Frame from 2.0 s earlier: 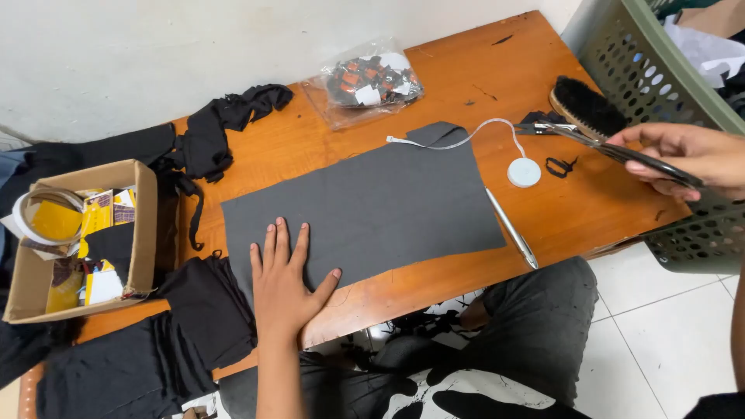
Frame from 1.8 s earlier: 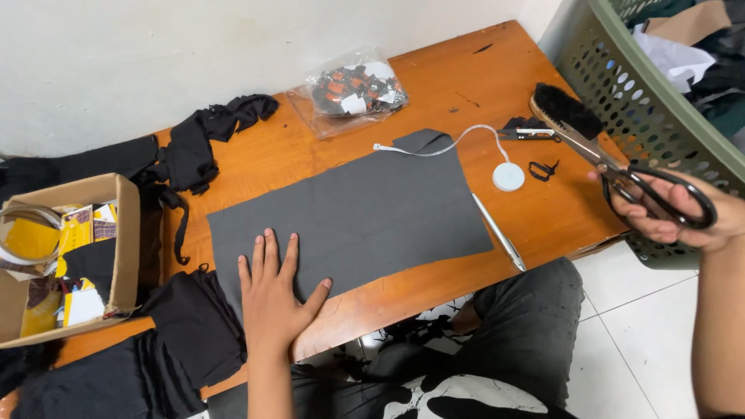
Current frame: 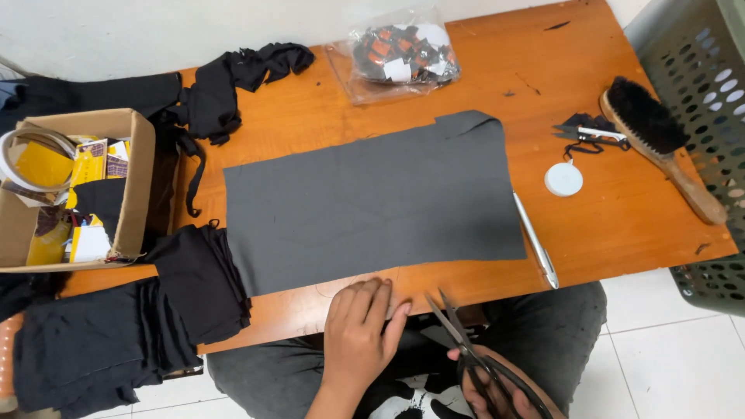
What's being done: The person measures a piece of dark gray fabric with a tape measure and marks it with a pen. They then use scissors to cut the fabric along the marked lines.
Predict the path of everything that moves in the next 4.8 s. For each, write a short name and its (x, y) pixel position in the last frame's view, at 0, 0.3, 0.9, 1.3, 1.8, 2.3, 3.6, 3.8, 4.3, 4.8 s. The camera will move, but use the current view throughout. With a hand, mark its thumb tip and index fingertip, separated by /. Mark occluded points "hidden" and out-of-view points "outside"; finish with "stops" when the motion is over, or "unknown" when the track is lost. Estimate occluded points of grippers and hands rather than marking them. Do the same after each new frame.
large black-handled scissors: (475, 358) (435, 337) (431, 333) (431, 327) (430, 329) (429, 328) (640, 230) (620, 205) (610, 198) (610, 198)
white retractable tape measure: (563, 179) (563, 179) (563, 179) (563, 179) (563, 179) (563, 179) (563, 179) (563, 179) (563, 179) (458, 337)
left hand: (405, 299)/(390, 285) (389, 263)/(393, 255) (388, 262)/(394, 260) (393, 267)/(397, 262) (399, 271)/(402, 269) (398, 272)/(403, 268) (402, 272)/(399, 238) (395, 270)/(393, 241) (398, 271)/(395, 243) (406, 320)/(413, 292)
right hand: (514, 381)/(452, 347) (456, 358)/(423, 335) (450, 350)/(423, 323) (441, 340)/(421, 318) (438, 342)/(421, 320) (435, 342)/(420, 319) (622, 256)/(675, 226) (605, 231)/(630, 218) (569, 210)/(581, 181) (475, 357)/(460, 307)

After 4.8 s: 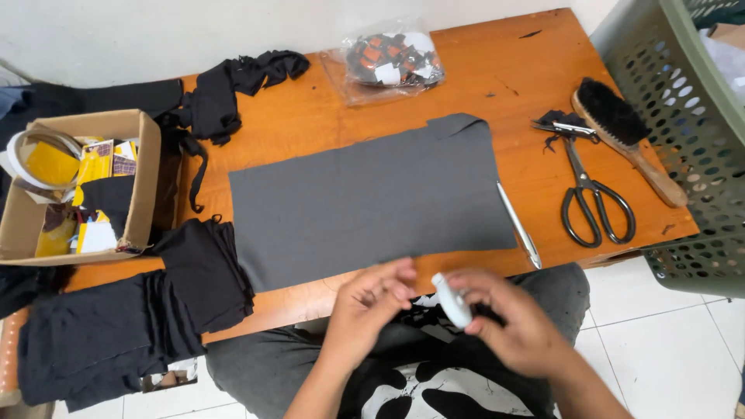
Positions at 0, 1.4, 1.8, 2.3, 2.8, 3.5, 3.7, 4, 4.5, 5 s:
white retractable tape measure: (453, 304) (405, 251) (408, 256) (408, 256) (408, 258) (408, 258) (409, 258) (410, 260) (410, 260) (407, 252)
left hand: (405, 287)/(410, 264) (373, 115)/(374, 126) (380, 123)/(376, 130) (382, 123)/(377, 128) (381, 123)/(378, 128) (382, 124)/(379, 129) (385, 124)/(374, 134) (384, 124)/(372, 135) (385, 126)/(370, 126) (379, 120)/(374, 134)
right hand: (468, 317)/(453, 276) (430, 357)/(424, 348) (431, 361)/(426, 354) (426, 367)/(426, 361) (428, 370)/(426, 360) (429, 372)/(426, 363) (430, 370)/(427, 362) (430, 369)/(427, 362) (430, 366)/(427, 361) (429, 346)/(422, 317)

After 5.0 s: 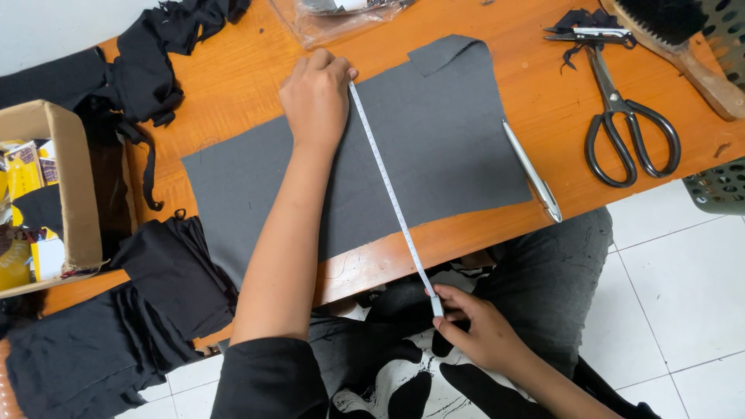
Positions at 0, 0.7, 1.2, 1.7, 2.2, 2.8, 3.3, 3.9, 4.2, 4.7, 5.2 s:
white retractable tape measure: (402, 221) (400, 225) (394, 207) (394, 199) (398, 208) (397, 212) (389, 194) (384, 185) stops
silver pen: (532, 171) (532, 171) (532, 171) (532, 171) (530, 128) (390, 42) (410, 63) (394, 49) (397, 42) stops
left hand: (345, 65)/(342, 85) (367, 108)/(345, 80) (367, 107)/(344, 77) (365, 108)/(341, 75) (365, 109)/(341, 76) (364, 110)/(340, 75) (364, 109)/(336, 71) (364, 108)/(336, 72) (361, 109)/(336, 69) (365, 116)/(337, 70) (367, 115)/(337, 70)
right hand: (436, 323)/(427, 290) (422, 279)/(418, 261) (413, 272)/(407, 253) (473, 225)/(482, 196) (546, 170)/(512, 131) (381, 29)/(363, 47) (369, 78)/(364, 81) (359, 69)/(364, 73) (355, 66)/(370, 71) stops

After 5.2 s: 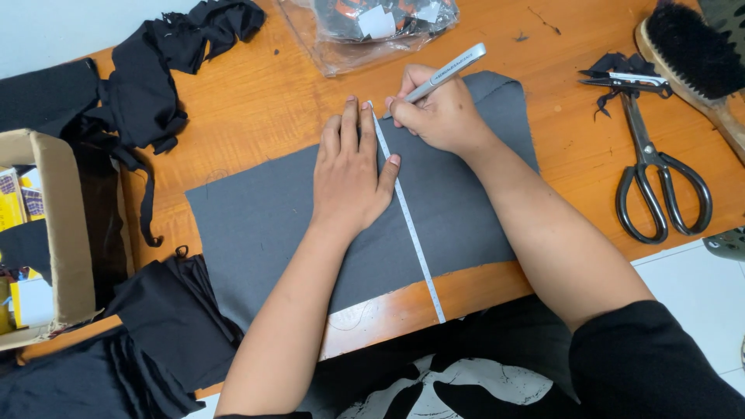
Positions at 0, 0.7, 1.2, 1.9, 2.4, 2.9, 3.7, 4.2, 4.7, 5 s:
white retractable tape measure: (413, 233) (413, 233) (413, 230) (413, 230) (413, 229) (385, 254) (375, 247) (375, 248) (384, 253) (388, 251)
silver pen: (434, 81) (425, 89) (425, 87) (422, 86) (424, 87) (470, 99) (563, 163) stops
left hand: (397, 155)/(366, 104) (397, 156)/(367, 105) (399, 157)/(367, 105) (398, 157)/(367, 104) (399, 157)/(367, 104) (330, 141)/(298, 98) (322, 133)/(309, 136) (318, 130)/(311, 135) (341, 132)/(327, 123) (363, 146)/(362, 137)
right hand: (388, 101)/(407, 110) (382, 107)/(405, 115) (384, 107)/(404, 114) (382, 103)/(404, 112) (385, 106)/(407, 114) (438, 55)/(413, 61) (592, 150)/(566, 145) (442, 359)/(452, 347) (414, 354)/(431, 346) (405, 370)/(408, 351)

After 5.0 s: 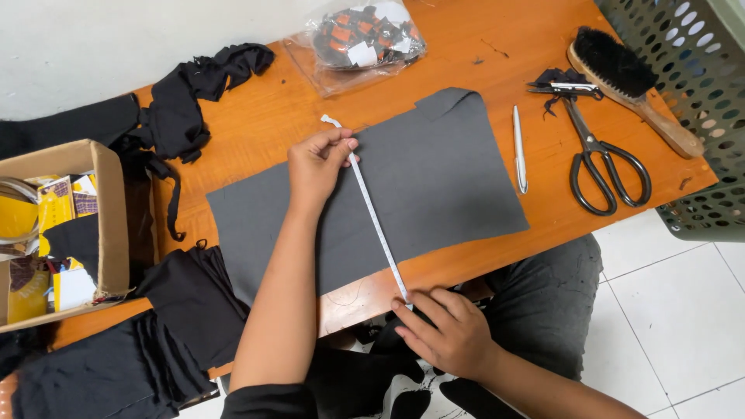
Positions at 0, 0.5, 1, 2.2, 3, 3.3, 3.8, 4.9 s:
white retractable tape measure: (376, 223) (387, 208) (390, 193) (392, 192) (394, 190) (396, 192) stops
left hand: (353, 142)/(351, 136) (365, 150)/(360, 118) (383, 158)/(360, 110) (402, 208)/(366, 122) (377, 158)/(364, 127) (381, 160)/(364, 125) (382, 161)/(375, 122) (387, 168)/(368, 120)
right hand: (396, 325)/(397, 305) (407, 313)/(409, 283) (412, 311)/(418, 278) (420, 313)/(426, 275) (425, 309)/(426, 281) (434, 305)/(426, 284) stops

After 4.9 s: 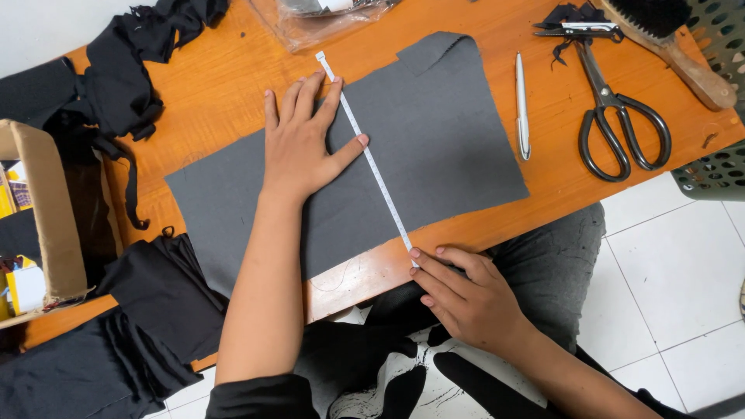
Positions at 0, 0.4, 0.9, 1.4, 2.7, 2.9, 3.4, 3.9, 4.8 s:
white retractable tape measure: (376, 173) (376, 174) (372, 174) (377, 176) (376, 173) (376, 173) (376, 173) (375, 172) (380, 191)
silver pen: (523, 107) (523, 107) (523, 107) (523, 107) (523, 107) (523, 107) (523, 107) (523, 107) (477, 76)
left hand: (366, 139)/(341, 81) (363, 141)/(340, 80) (361, 143)/(339, 83) (365, 142)/(340, 82) (365, 143)/(341, 84) (365, 143)/(341, 84) (366, 142)/(341, 84) (361, 144)/(341, 83) (359, 153)/(333, 85)
right hand: (423, 292)/(411, 272) (425, 291)/(413, 272) (427, 294)/(412, 274) (432, 293)/(417, 272) (421, 302)/(408, 270) (420, 298)/(409, 271) (423, 295)/(408, 271) (422, 295)/(409, 272) (504, 102)/(494, 85)

